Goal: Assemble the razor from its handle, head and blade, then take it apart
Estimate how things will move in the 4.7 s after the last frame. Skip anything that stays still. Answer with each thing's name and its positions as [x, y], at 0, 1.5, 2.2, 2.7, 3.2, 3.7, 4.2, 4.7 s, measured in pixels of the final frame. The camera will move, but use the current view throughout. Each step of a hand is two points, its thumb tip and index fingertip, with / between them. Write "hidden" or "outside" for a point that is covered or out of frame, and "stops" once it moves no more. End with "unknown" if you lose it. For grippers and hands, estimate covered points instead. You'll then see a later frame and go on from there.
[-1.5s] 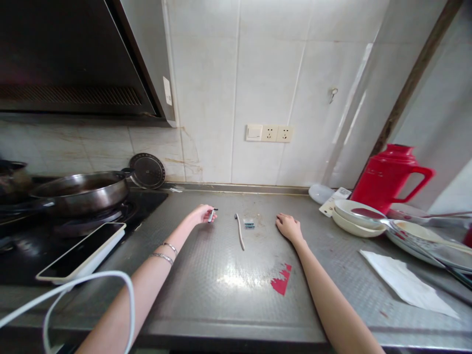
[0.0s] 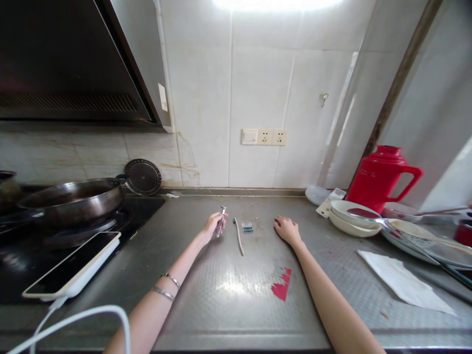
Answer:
black and silver razor handle: [221, 224] [229, 222] stops
white toothbrush: [239, 236] [251, 213] [250, 214] [253, 212] [250, 215] [254, 211] stops
left hand: [223, 215]/[227, 216] [233, 220]/[228, 219] [237, 224]/[232, 222] stops
right hand: [277, 224]/[274, 221] [255, 215]/[249, 213] [256, 214]/[250, 212] stops

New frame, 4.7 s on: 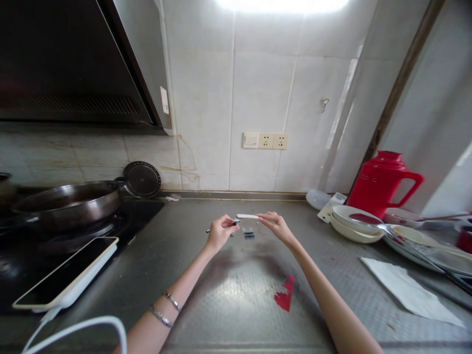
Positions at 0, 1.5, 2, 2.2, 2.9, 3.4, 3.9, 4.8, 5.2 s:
white toothbrush: [255, 216] [242, 231] [240, 241] [245, 234] [242, 238] [244, 234] [242, 239] [271, 212] [255, 219]
left hand: [240, 227]/[234, 226] [225, 219]/[230, 227] [226, 220]/[230, 230] [228, 221]/[231, 231] [227, 221]/[230, 231] [228, 221]/[231, 230] [232, 224]/[235, 229] [231, 218]/[235, 223] [234, 220]/[236, 229]
right hand: [259, 219]/[254, 216] [242, 240]/[242, 229] [241, 249]/[241, 237] [243, 245]/[244, 233] [242, 248]/[244, 235] [243, 245]/[245, 233] [242, 247]/[244, 234] [272, 214]/[263, 224] [259, 218]/[264, 234]

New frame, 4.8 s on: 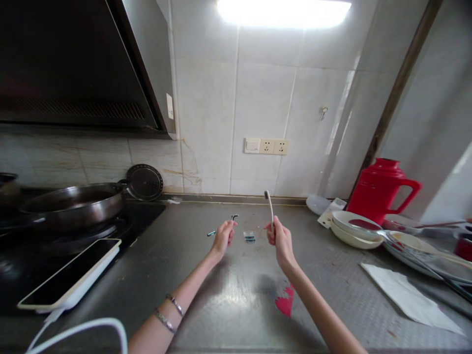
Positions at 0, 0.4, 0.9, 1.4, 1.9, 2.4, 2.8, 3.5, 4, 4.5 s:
black and silver razor handle: [232, 224] [232, 233] [236, 237] [242, 237] [240, 238] [235, 241] [236, 240] [233, 237] stops
white toothbrush: [272, 216] [256, 223] [258, 227] [260, 233] [261, 231] [259, 231] [263, 230] [246, 239] [241, 253] [241, 255]
left hand: [233, 221]/[236, 227] [236, 223]/[238, 232] [239, 225]/[240, 238] [244, 231]/[242, 243] [240, 227]/[243, 239] [239, 227]/[236, 248] [240, 228]/[237, 249] [233, 223]/[232, 243] stops
right hand: [273, 218]/[265, 227] [260, 221]/[265, 238] [261, 225]/[267, 242] [262, 227]/[262, 245] [266, 226]/[268, 240] [266, 224]/[273, 238] [270, 224]/[277, 237] [246, 246]/[243, 252] [243, 262]/[239, 271] [244, 263]/[238, 271]

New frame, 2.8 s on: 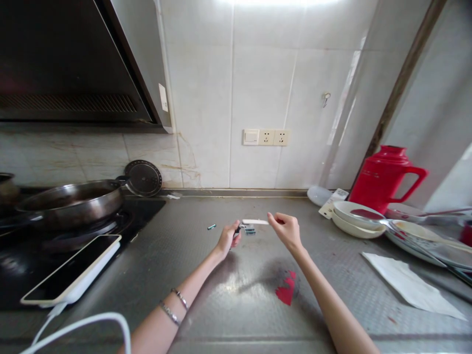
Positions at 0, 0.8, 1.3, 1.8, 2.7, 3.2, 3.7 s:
white toothbrush: [263, 222] [245, 231] [240, 245] [240, 248] [255, 229] [256, 234] [258, 225]
right hand: [270, 216]/[278, 229] [245, 239]/[243, 245] [242, 255]/[239, 263] [243, 256]/[238, 263] [261, 228]/[271, 239] [263, 232]/[275, 243] [264, 224]/[270, 231]

